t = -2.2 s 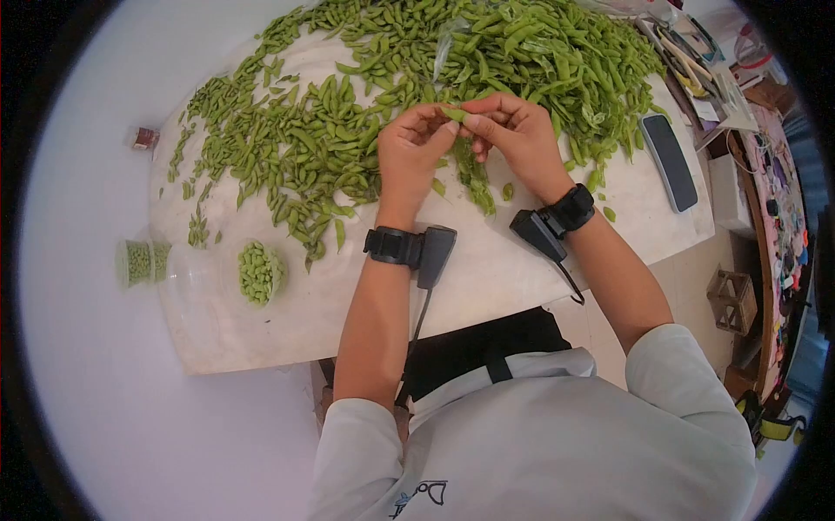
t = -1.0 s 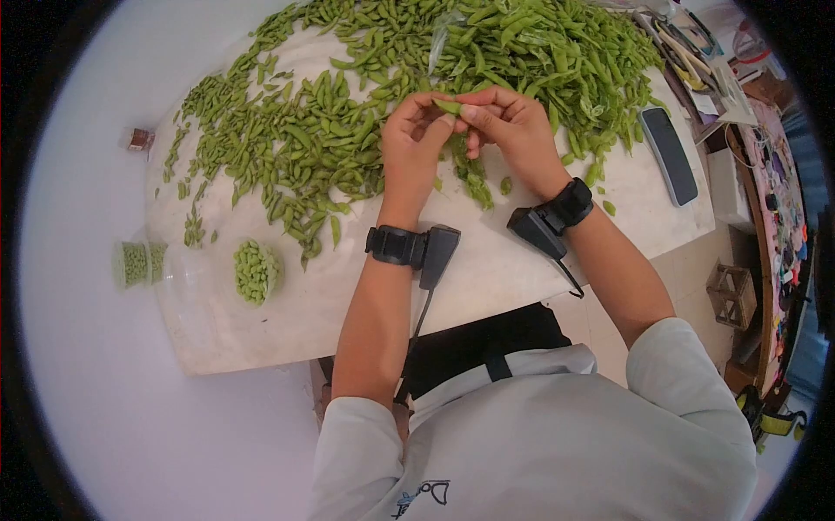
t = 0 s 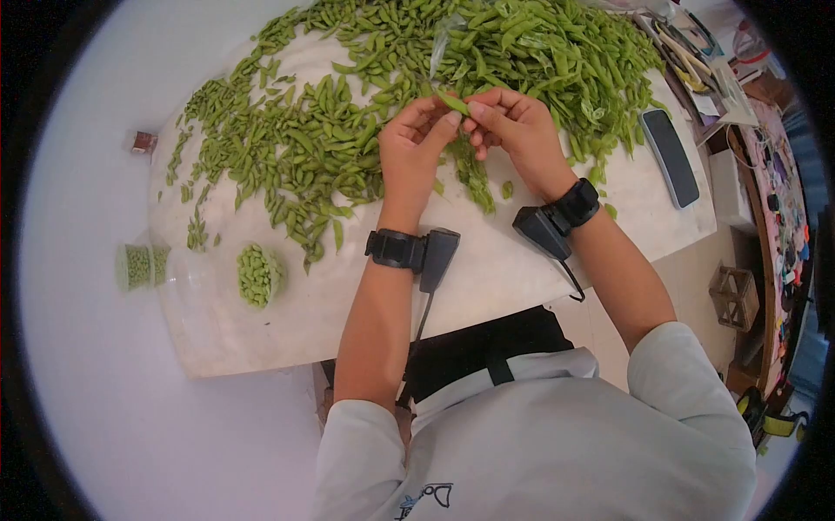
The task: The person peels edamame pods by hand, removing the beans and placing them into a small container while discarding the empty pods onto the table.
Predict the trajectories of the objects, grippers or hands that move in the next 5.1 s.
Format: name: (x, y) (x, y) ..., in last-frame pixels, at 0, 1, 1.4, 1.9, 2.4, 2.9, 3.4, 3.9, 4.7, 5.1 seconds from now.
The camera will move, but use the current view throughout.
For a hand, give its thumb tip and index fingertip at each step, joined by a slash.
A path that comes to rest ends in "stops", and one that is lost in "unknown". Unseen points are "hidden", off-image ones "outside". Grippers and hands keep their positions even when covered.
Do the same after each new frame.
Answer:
green edamame pod: (453, 103) (450, 108) (448, 104) (448, 104) (449, 111) (448, 113) (454, 108) (458, 107) (468, 112) (467, 112)

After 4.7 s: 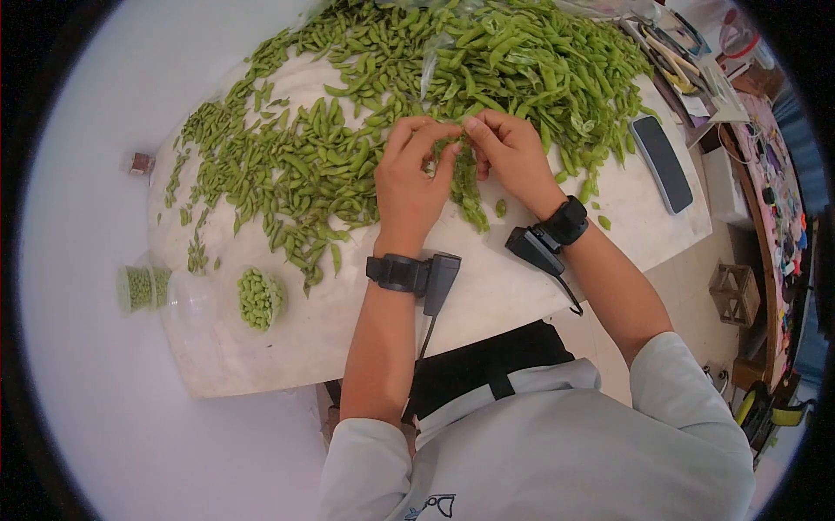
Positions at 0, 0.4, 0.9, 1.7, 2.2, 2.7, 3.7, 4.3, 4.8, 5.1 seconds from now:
green edamame pod: (458, 133) (457, 134) (446, 120) (452, 128) (456, 131) (458, 125) (448, 136) (447, 135) (462, 123) (465, 122)
left hand: (452, 149)/(450, 131) (452, 142)/(442, 133) (428, 130)/(423, 124) (465, 148)/(443, 127) (455, 149)/(447, 129) (453, 143)/(448, 143) (444, 149)/(441, 144) (439, 151)/(437, 147) (456, 144)/(450, 136) (451, 148)/(455, 134)
right hand: (468, 123)/(471, 146) (468, 122)/(473, 145) (466, 126)/(465, 137) (465, 129)/(462, 145) (463, 131)/(462, 142) (464, 131)/(464, 138) (455, 145)/(456, 147) (455, 143)/(459, 150) (467, 128)/(468, 142) (471, 122)/(473, 141)

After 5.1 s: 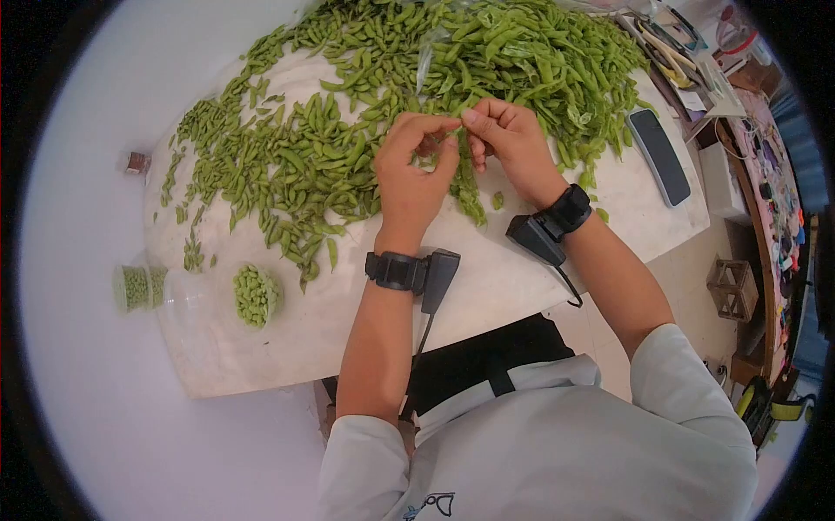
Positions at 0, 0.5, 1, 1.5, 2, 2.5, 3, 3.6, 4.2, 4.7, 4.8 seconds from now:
green edamame pod: (462, 113) (462, 122) (458, 123) (459, 125) (479, 101) (476, 102) (467, 107) (458, 115) (458, 125) stops
left hand: (448, 139)/(452, 125) (456, 137)/(451, 125) (455, 146)/(442, 132) (456, 142)/(446, 126) (454, 158)/(450, 138) (442, 135)/(434, 118) (421, 132)/(421, 106) (452, 132)/(445, 129) (447, 130)/(447, 145) (454, 137)/(448, 138) (451, 138)/(448, 138)
right hand: (468, 113)/(470, 132) (467, 118)/(472, 137) (458, 124)/(466, 141) (462, 119)/(469, 138) (493, 93)/(489, 107) (491, 94)/(486, 107) (478, 104)/(477, 118) (466, 120)/(464, 130) (460, 122)/(457, 130) (472, 112)/(471, 135) (474, 112)/(474, 133)

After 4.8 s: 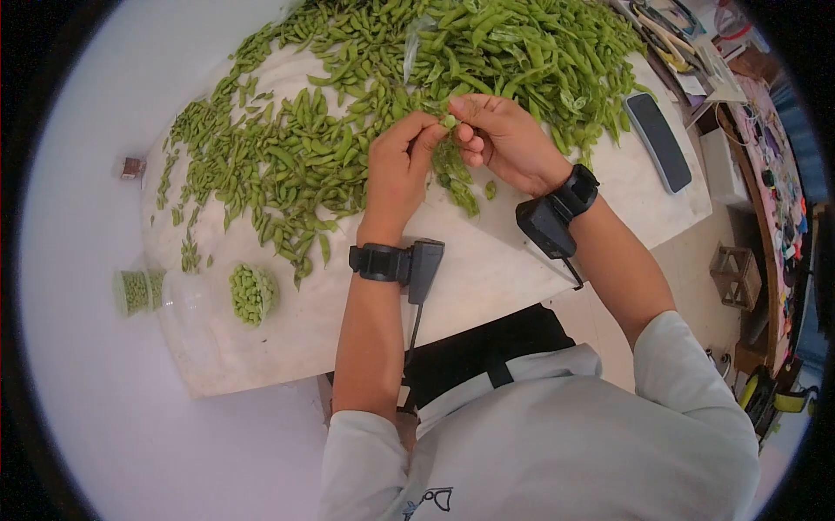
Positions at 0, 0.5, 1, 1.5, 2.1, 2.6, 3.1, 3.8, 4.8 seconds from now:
green edamame pod: (446, 115) (447, 111) (444, 113) (429, 125) (432, 114) (480, 82) hidden hidden hidden
left hand: (438, 128)/(435, 127) (445, 134)/(437, 114) (443, 131)/(435, 118) (418, 124)/(417, 120) (416, 115)/(425, 113) (420, 119)/(417, 123) (402, 114)/(405, 118) (428, 139)/(423, 137) (513, 162)/(505, 150)
right hand: (459, 100)/(461, 121) (458, 96)/(460, 118) (453, 99)/(462, 127) (437, 118)/(436, 139) (446, 108)/(442, 124) (473, 86)/(470, 92) (491, 107)/(467, 95) (498, 116)/(483, 117) (576, 115)/(560, 105)

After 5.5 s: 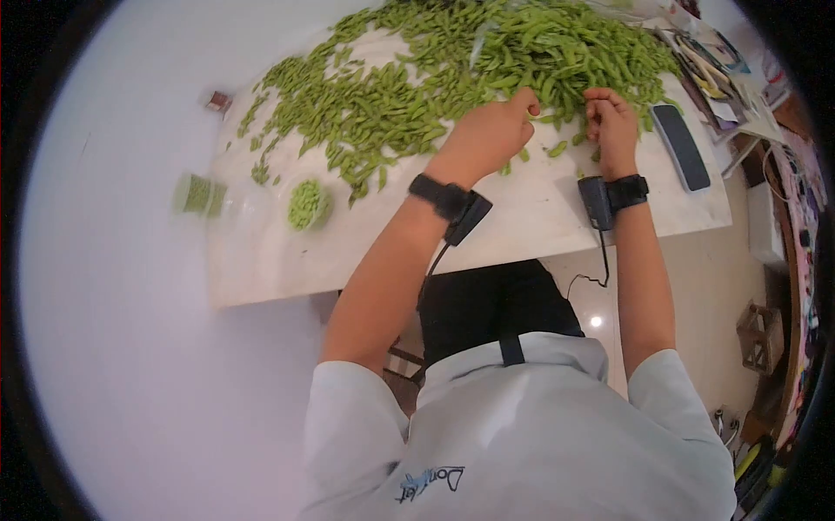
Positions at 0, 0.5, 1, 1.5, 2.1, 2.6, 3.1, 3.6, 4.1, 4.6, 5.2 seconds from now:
green edamame pod: hidden hidden hidden hidden hidden (383, 62) (457, 58) (483, 67) (476, 78) (479, 82) (478, 84)
left hand: (524, 124)/(523, 113) (282, 174)/(291, 169) (331, 103)/(346, 89) (352, 113)/(363, 103) (374, 73)/(390, 63) (383, 72)/(380, 63) (458, 65)/(450, 45) (472, 78)/(474, 73) (472, 83)/(475, 80) (478, 92)/(480, 85) (477, 93)/(479, 88)
right hand: (598, 102)/(587, 95) (592, 100)/(580, 95) (593, 103)/(581, 96) (589, 101)/(578, 98) (590, 102)/(579, 99) (586, 104)/(575, 101) (491, 52)/(489, 57) (495, 65)/(493, 66) (487, 78)/(488, 85) (487, 78)/(486, 89) (484, 81)/(486, 93)

